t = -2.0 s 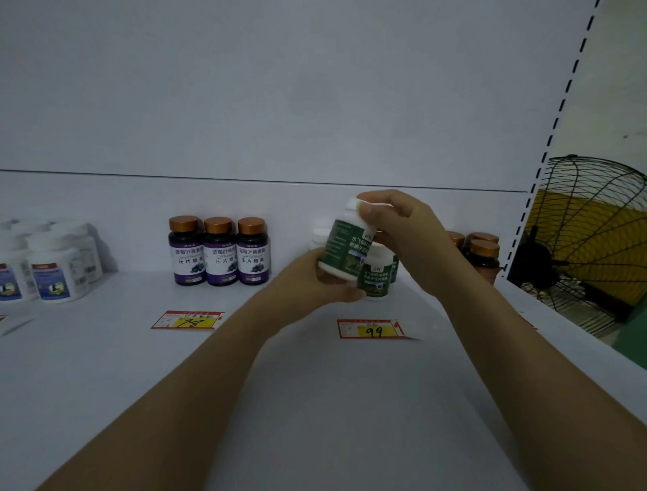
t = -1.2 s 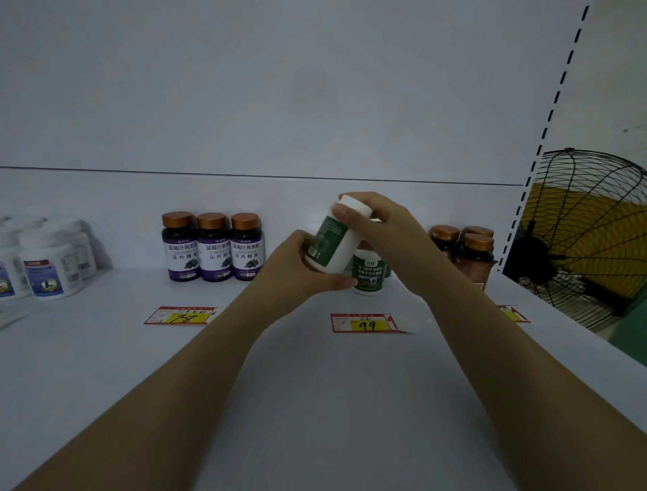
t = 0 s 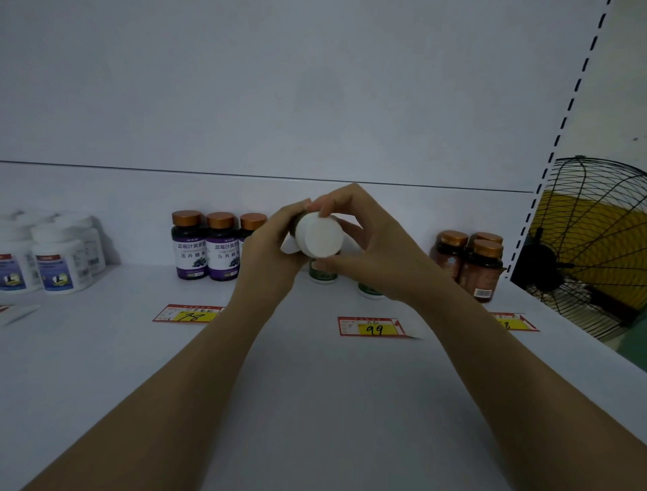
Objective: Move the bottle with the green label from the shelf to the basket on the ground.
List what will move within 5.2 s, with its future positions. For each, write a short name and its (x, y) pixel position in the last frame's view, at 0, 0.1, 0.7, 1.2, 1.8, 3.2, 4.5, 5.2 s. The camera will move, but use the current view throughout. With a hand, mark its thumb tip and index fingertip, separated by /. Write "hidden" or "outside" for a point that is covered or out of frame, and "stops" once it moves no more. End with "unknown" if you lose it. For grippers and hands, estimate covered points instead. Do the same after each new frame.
white bottle with green label: (318, 234) (319, 234) (361, 263) (348, 265) (347, 206) (338, 256) stops
white bottle with green label: (391, 262) (391, 262) (391, 262) (391, 262) (391, 262) (377, 198) (345, 239) (349, 239)
left hand: (315, 247)/(304, 204) (315, 247)/(305, 204) (358, 242)/(365, 275) (361, 297)/(352, 268) (324, 299)/(309, 275) (346, 284)/(330, 258) (361, 274)/(339, 250) (365, 275)/(346, 248)
right hand: (314, 261)/(320, 217) (315, 258)/(319, 215) (355, 218)/(356, 248) (343, 238)/(355, 230) (361, 178)/(363, 171) (366, 156)/(381, 158) (347, 206)/(342, 192) (354, 201)/(346, 191)

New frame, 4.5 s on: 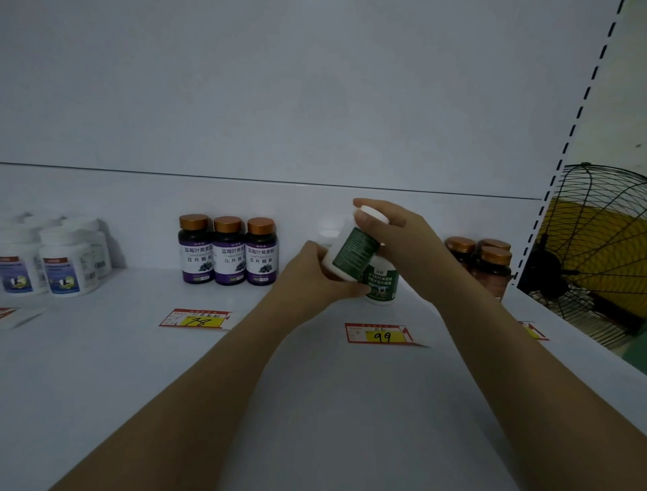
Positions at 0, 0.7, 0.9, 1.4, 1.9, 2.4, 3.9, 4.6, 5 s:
white bottle with green label: (356, 246) (360, 245) (363, 242) (354, 246) (325, 221) (361, 264) (400, 252) (396, 255) (396, 255)
left hand: (370, 281)/(348, 256) (374, 281)/(355, 254) (373, 278)/(349, 250) (362, 282)/(346, 248) (331, 243)/(317, 205) (362, 239)/(362, 272) (339, 306)/(324, 284) (335, 289)/(324, 286) (454, 259)/(434, 265)
right hand: (357, 212)/(351, 198) (364, 207)/(355, 196) (370, 209)/(366, 193) (350, 227)/(354, 204) (313, 238)/(327, 189) (354, 221)/(355, 249) (397, 240)/(392, 226) (431, 231)/(416, 212) (512, 213)/(493, 201)

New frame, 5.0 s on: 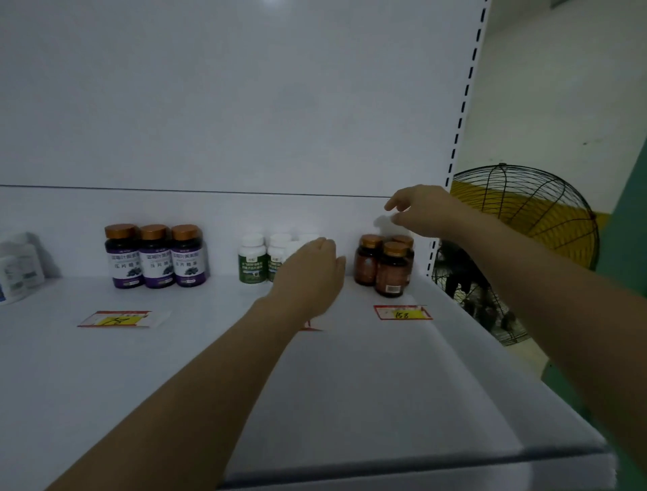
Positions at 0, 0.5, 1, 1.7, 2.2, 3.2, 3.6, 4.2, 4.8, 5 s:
brown bottle with orange cap: (392, 269) (391, 271) (384, 258) (381, 245) (382, 245) (378, 250) (385, 253) (412, 249) (378, 249) (299, 245)
left hand: (341, 253)/(330, 260) (367, 300)/(351, 288) (394, 294)/(367, 273) (402, 278)/(394, 260) (399, 274)/(387, 262) (394, 282)/(368, 253) (400, 281)/(379, 257) (410, 291)/(379, 268) (359, 293)/(334, 290) (284, 294)/(260, 292)
right hand: (395, 212)/(385, 202) (387, 242)/(390, 243) (380, 220)/(389, 222) (395, 217)/(388, 212) (397, 216)/(385, 215) (389, 220)/(382, 211) (394, 225)/(383, 215) (404, 218)/(404, 211) (367, 220)/(371, 212) (277, 217)/(286, 208)

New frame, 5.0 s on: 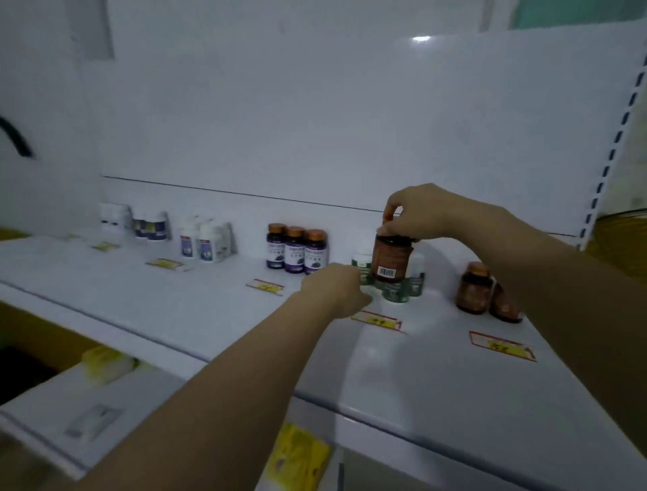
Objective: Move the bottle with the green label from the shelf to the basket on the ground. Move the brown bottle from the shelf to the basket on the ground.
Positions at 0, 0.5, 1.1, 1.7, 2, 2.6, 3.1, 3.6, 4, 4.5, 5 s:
brown bottle with orange cap: (391, 254) outside outside outside outside outside (63, 392) (88, 426) (57, 402) (57, 402) hidden
left hand: (372, 291)/(354, 286) (10, 297)/outside outside outside outside outside (49, 400)/(46, 403) (72, 423)/(72, 418) (52, 387)/(54, 385) outside outside
right hand: (375, 228)/(385, 223) outside/(19, 209) outside outside outside (14, 305)/(22, 302) (76, 393)/(73, 388) (94, 429)/(89, 429) (72, 384)/(77, 379) (16, 267)/(24, 261) (9, 194)/(20, 187)

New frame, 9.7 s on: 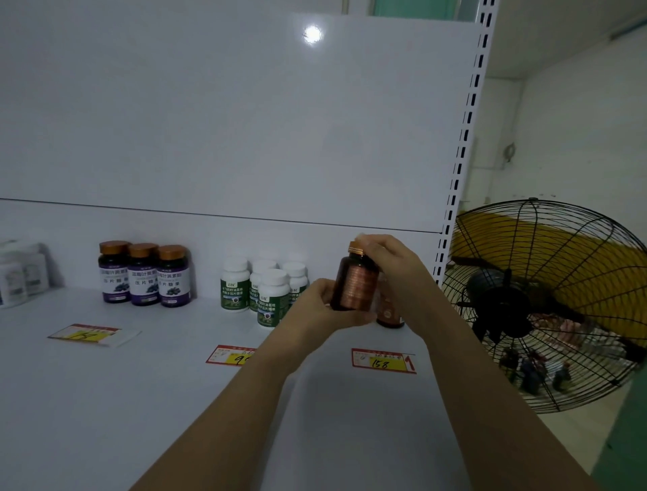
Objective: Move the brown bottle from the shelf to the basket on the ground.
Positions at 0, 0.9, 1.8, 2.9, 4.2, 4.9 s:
brown bottle with orange cap: (356, 279) (348, 280) (318, 269) (358, 297) stops
brown bottle with orange cap: (389, 307) (389, 307) (389, 307) (389, 307) (389, 307) (382, 268)
left hand: (376, 315)/(356, 288) (367, 317)/(345, 286) (322, 282)/(313, 249) (355, 294)/(364, 307) (400, 378)/(354, 324) (407, 330)/(374, 297)
right hand: (360, 239)/(352, 241) (353, 246)/(347, 237) (308, 296)/(310, 250) (356, 254)/(360, 278) (352, 260)/(370, 262) (372, 237)/(374, 226)

